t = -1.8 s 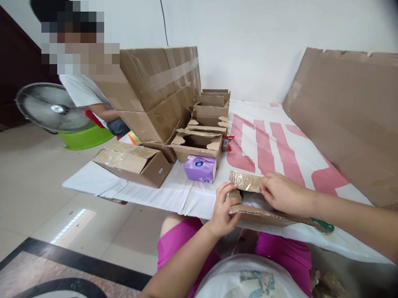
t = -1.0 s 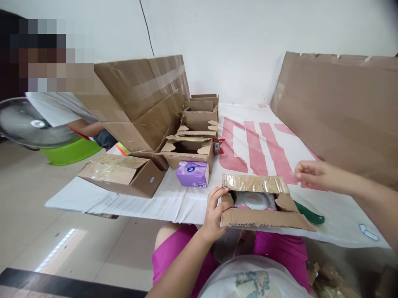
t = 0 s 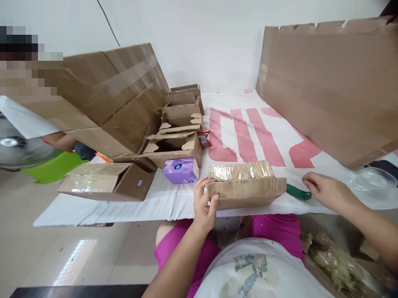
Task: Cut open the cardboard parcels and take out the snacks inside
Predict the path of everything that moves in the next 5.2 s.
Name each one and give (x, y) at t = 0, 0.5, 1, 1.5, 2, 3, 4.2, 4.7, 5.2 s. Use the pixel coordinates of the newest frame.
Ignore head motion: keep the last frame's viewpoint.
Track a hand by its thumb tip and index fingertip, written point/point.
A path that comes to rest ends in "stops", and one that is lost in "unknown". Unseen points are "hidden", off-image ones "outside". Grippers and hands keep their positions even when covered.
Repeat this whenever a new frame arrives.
green utility knife: (297, 192) (297, 192) (289, 190) (296, 169) (274, 208) (289, 178) (240, 160) (298, 150) (302, 192)
left hand: (217, 195)/(220, 192) (217, 191)/(219, 191) (217, 187)/(217, 198) (216, 189)/(218, 192) (216, 190)/(219, 192) (219, 190)/(221, 192) (218, 190)/(222, 190) (218, 190)/(222, 190) (223, 199)/(225, 194)
right hand: (307, 181)/(304, 184) (285, 184)/(281, 180) (287, 191)/(281, 183) (296, 181)/(293, 165) (282, 217)/(266, 198) (288, 185)/(281, 172) (247, 166)/(245, 161) (302, 159)/(304, 154) (307, 203)/(305, 198)

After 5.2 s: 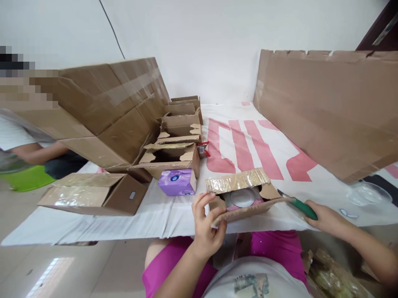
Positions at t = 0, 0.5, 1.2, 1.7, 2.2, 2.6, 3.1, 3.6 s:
taped cardboard box: (243, 197) (243, 206) (246, 205) (242, 201) (241, 193) (239, 188) (233, 172) (243, 171)
pink wet wipes pack: (243, 199) (243, 199) (243, 199) (243, 199) (235, 199) (248, 167) (265, 222) (251, 213)
left hand: (222, 215)/(224, 210) (231, 232)/(226, 219) (224, 221)/(223, 219) (227, 222)/(225, 205) unknown
right hand: (306, 217)/(304, 213) (301, 206)/(301, 203) (273, 187)/(268, 182) (249, 205)/(236, 187) (243, 199)/(233, 190) (252, 175)/(244, 145) (273, 219)/(254, 201) (255, 214)/(255, 195)

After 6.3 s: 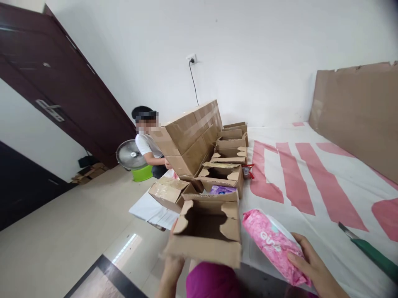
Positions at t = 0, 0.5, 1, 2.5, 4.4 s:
taped cardboard box: (239, 208) (214, 212) hidden (229, 165) (229, 165)
pink wet wipes pack: (275, 245) (271, 244) (270, 245) (277, 251) (226, 185)
right hand: (291, 248)/(288, 235) (285, 259)/(286, 235) (284, 259)/(286, 236) (283, 260)/(286, 233) (284, 245)/(281, 239)

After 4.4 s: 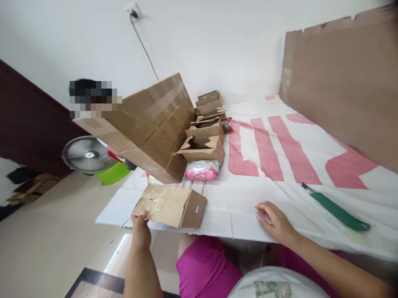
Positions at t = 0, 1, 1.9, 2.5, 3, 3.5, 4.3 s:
green utility knife: (337, 210) (313, 173) (249, 192) (277, 192) (298, 192) (306, 188) (315, 184)
right hand: (260, 215)/(257, 210) (316, 177)/(307, 167) (265, 186)/(252, 189) (259, 186)/(245, 187) (306, 185)/(289, 190) unknown

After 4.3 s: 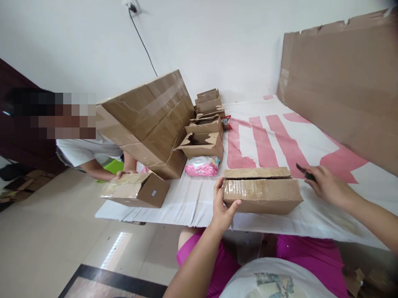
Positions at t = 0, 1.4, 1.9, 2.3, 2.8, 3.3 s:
green utility knife: (309, 175) (261, 197) (261, 198) (271, 201) (271, 195) (268, 190)
left hand: (240, 200)/(230, 182) (245, 201)/(237, 186) (245, 201)/(236, 186) (244, 200)/(236, 186) (246, 201)/(241, 192) (247, 201)/(241, 193)
right hand: (308, 178)/(301, 170) (268, 204)/(260, 192) (267, 205)/(258, 194) (279, 206)/(269, 196) (276, 201)/(268, 189) (270, 194)/(263, 181)

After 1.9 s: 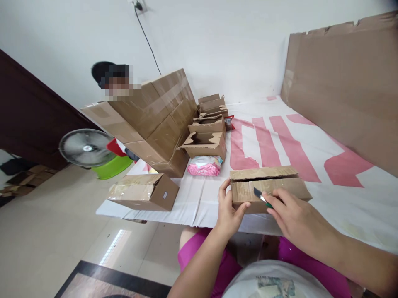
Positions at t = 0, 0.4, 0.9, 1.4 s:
green utility knife: (266, 199) (276, 203) (276, 197) (273, 191)
left hand: (249, 202)/(240, 187) (248, 202)/(240, 187) (250, 203)/(244, 193) (251, 202)/(245, 194)
right hand: (272, 207)/(263, 195) (284, 208)/(274, 198) (282, 203)/(273, 191) (275, 195)/(268, 183)

